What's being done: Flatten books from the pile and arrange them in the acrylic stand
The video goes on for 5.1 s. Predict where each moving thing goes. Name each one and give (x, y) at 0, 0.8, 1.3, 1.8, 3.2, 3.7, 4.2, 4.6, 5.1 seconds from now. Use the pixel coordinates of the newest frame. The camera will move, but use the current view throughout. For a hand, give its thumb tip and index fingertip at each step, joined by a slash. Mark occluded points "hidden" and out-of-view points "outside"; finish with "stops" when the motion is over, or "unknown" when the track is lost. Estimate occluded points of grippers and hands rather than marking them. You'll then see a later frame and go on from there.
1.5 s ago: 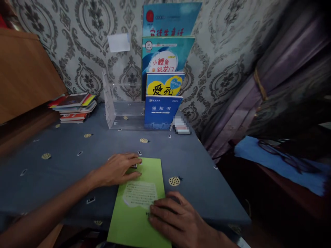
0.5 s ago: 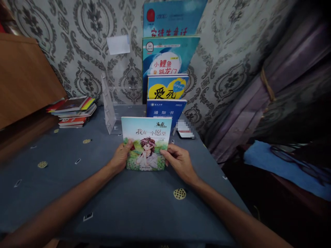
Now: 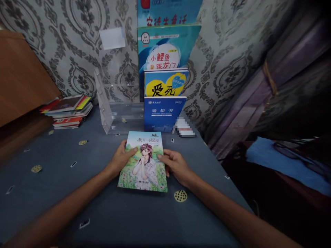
green paperback with illustrated girl on cover: (144, 160) (142, 164) (141, 165) (138, 168) (148, 162) stops
left hand: (140, 146)/(134, 142) (157, 151)/(149, 155) (157, 142)/(149, 146) (155, 144)/(155, 148) (138, 150)/(140, 142) (138, 150)/(140, 142) (134, 148)/(136, 138) (135, 149)/(136, 141) (133, 147)/(136, 138)
right hand: (154, 156)/(154, 159) (156, 153)/(154, 154) (153, 158)/(145, 148) (157, 155)/(158, 143) (147, 156)/(147, 142) (145, 169)/(152, 149) (147, 174)/(152, 155) (148, 165)/(151, 149) (156, 150)/(156, 141)

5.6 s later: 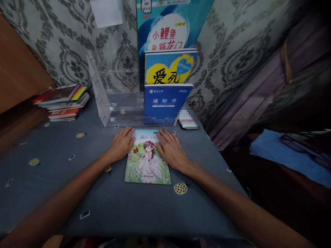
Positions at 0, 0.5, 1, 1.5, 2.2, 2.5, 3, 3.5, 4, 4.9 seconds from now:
left hand: (133, 137)/(135, 130) (129, 135)/(135, 130) (129, 136)/(134, 130) (131, 137)/(135, 130) (147, 136)/(151, 130) (155, 143)/(163, 141) (162, 181)/(175, 192) (145, 146)/(155, 146) (143, 144)/(151, 143) (126, 121)/(137, 129)
right hand: (157, 143)/(157, 133) (128, 172)/(124, 166) (133, 138)/(132, 133) (145, 135)/(144, 133) (163, 135)/(159, 133) (163, 135)/(159, 133) (162, 135)/(159, 132) (164, 163)/(160, 156) (150, 195)/(144, 184) (129, 158)/(125, 154)

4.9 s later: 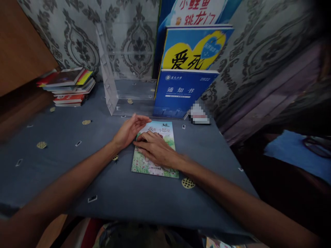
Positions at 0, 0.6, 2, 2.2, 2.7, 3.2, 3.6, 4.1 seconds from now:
green paperback with illustrated girl on cover: (156, 148) (156, 148) (157, 142) (161, 138) (165, 132) (161, 132) (162, 125) (160, 124)
left hand: (136, 111)/(147, 120) (145, 128)/(146, 122) (141, 114)/(146, 116) (139, 101)/(145, 109) (147, 117)/(146, 127) (152, 133)/(148, 127) (145, 117)/(148, 124) (135, 112)/(148, 113)
right hand: (137, 149)/(132, 144) (167, 141)/(167, 133) (173, 130)/(165, 131) (182, 130)/(169, 130) (188, 140)/(181, 134) (183, 144)/(182, 136) (184, 138)/(181, 123) (181, 135)/(180, 119)

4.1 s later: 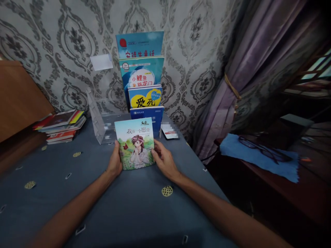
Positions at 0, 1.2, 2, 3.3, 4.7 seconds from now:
green paperback with illustrated girl on cover: (136, 144) (135, 143) (136, 144) (138, 138) (146, 133)
left hand: (118, 138)/(128, 137) (118, 139)/(127, 137) (119, 138)/(128, 136) (138, 144)/(134, 139) (143, 137)/(141, 131)
right hand: (152, 150)/(150, 138) (150, 149)/(148, 139) (150, 149)/(148, 139) (155, 145)/(153, 136) (158, 138)/(155, 138)

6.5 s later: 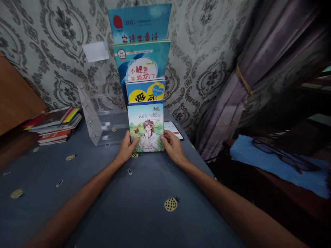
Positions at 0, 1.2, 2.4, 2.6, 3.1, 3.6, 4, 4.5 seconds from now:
green paperback with illustrated girl on cover: (146, 128) (146, 130) (145, 110) (147, 112) (148, 119) (147, 122) stops
left hand: (139, 138)/(137, 133) (139, 139)/(138, 133) (133, 119)/(133, 122) (135, 121)/(133, 125) (135, 125)/(132, 128) (135, 126)/(131, 124) stops
right hand: (160, 136)/(157, 133) (160, 136)/(158, 134) (162, 119)/(159, 117) (163, 121)/(160, 120) (163, 127)/(161, 126) (163, 127)/(162, 118) (163, 128)/(160, 118) (163, 129)/(160, 119)

